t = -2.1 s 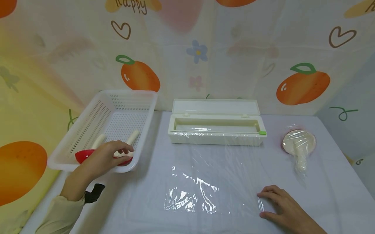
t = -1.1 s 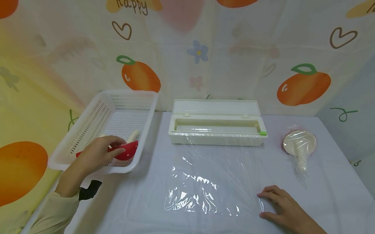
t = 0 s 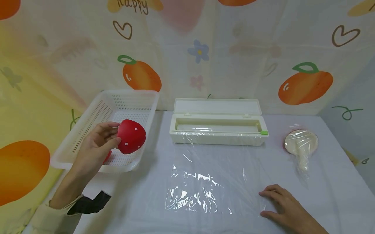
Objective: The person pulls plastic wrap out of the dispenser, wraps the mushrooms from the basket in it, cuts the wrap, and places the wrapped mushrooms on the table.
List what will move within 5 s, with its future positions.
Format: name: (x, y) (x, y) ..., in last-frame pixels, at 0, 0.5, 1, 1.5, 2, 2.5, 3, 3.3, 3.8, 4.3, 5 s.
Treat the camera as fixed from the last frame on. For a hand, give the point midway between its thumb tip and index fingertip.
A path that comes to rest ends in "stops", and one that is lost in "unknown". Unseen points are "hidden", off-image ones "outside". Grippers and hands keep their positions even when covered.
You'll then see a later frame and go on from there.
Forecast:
red-capped toy mushroom: (128, 135) (149, 140) (173, 144) (192, 156) (205, 163) (218, 169) (223, 169) (223, 165) stops
left hand: (118, 132) (140, 136) (162, 140) (182, 151) (198, 157) (218, 161) (226, 163) (219, 164) (199, 170) (189, 189) (173, 204)

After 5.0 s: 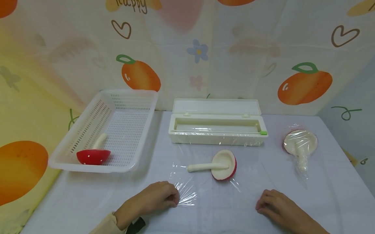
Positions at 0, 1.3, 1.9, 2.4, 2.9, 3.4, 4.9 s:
red-capped toy mushroom: (219, 166) (219, 166) (219, 156) (220, 155) (219, 154) (219, 155) (224, 150)
sheet of clear plastic wrap: (216, 179) (216, 163) (215, 155) (215, 152) (213, 152) (213, 154) (215, 149)
left hand: (172, 205) (174, 165) (177, 149) (180, 143) (187, 145) (194, 153) (198, 153)
right hand: (255, 209) (251, 176) (248, 155) (243, 146) (235, 144) (233, 151) (226, 150)

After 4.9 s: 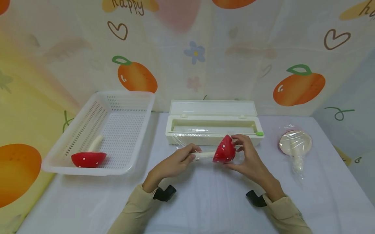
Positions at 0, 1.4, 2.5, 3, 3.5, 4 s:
red-capped toy mushroom: (221, 151) (223, 148) (226, 128) (228, 128) (225, 146) (219, 155)
sheet of clear plastic wrap: (212, 150) (212, 149) (214, 130) (214, 130) (213, 143) (212, 152)
left hand: (195, 155) (197, 151) (197, 131) (197, 131) (197, 148) (196, 160)
right hand: (224, 151) (220, 147) (226, 128) (227, 129) (226, 145) (222, 154)

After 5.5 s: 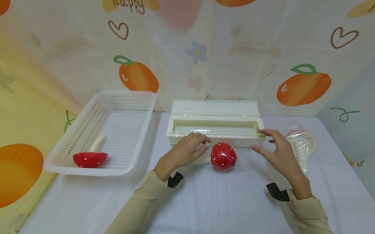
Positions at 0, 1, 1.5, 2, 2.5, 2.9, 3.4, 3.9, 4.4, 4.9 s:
green slide cutter: (262, 135) (262, 135) (262, 135) (264, 134) (260, 133) (248, 133) (232, 133) (212, 134) (191, 133) (174, 132)
left hand: (205, 145) (240, 135) (253, 131) (261, 133) (256, 136) (244, 135) (228, 135) (208, 135) (188, 134) (171, 134)

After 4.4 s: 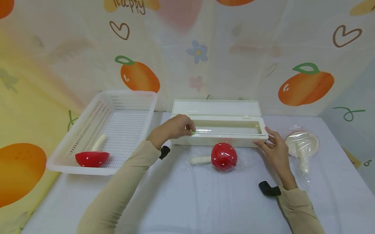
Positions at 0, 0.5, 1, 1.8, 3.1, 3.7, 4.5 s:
sheet of clear plastic wrap: (217, 156) (217, 156) (217, 156) (217, 156) (240, 153) (228, 150) (223, 153)
green slide cutter: (192, 133) (175, 132) (174, 132) (207, 133) (264, 134) stops
left hand: (189, 134) (172, 134) (172, 133) (203, 133) (246, 138) (191, 133) (190, 135)
right hand: (256, 135) (255, 135) (256, 135) (256, 135) (257, 141) (250, 145) (243, 141)

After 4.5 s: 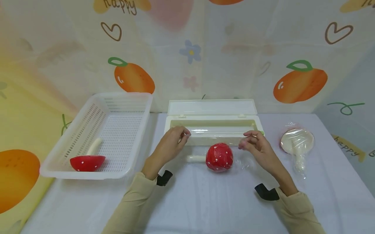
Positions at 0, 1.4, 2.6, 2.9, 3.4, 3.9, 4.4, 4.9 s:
red-capped toy mushroom: (216, 158) (216, 156) (223, 164) (230, 163) (268, 156) (279, 149) (282, 146) (282, 146)
sheet of clear plastic wrap: (215, 153) (216, 156) (221, 164) (228, 164) (266, 158) (277, 152) (281, 149) (281, 149)
plastic-wrapped toy mushroom: (298, 145) (298, 145) (298, 145) (298, 145) (298, 145) (310, 141) stops
left hand: (186, 135) (197, 156) (202, 162) (207, 167) (207, 167) (205, 166) (189, 143) (181, 129)
right hand: (239, 140) (227, 155) (228, 153) (238, 151) (275, 141) (288, 134) (273, 131) (242, 131)

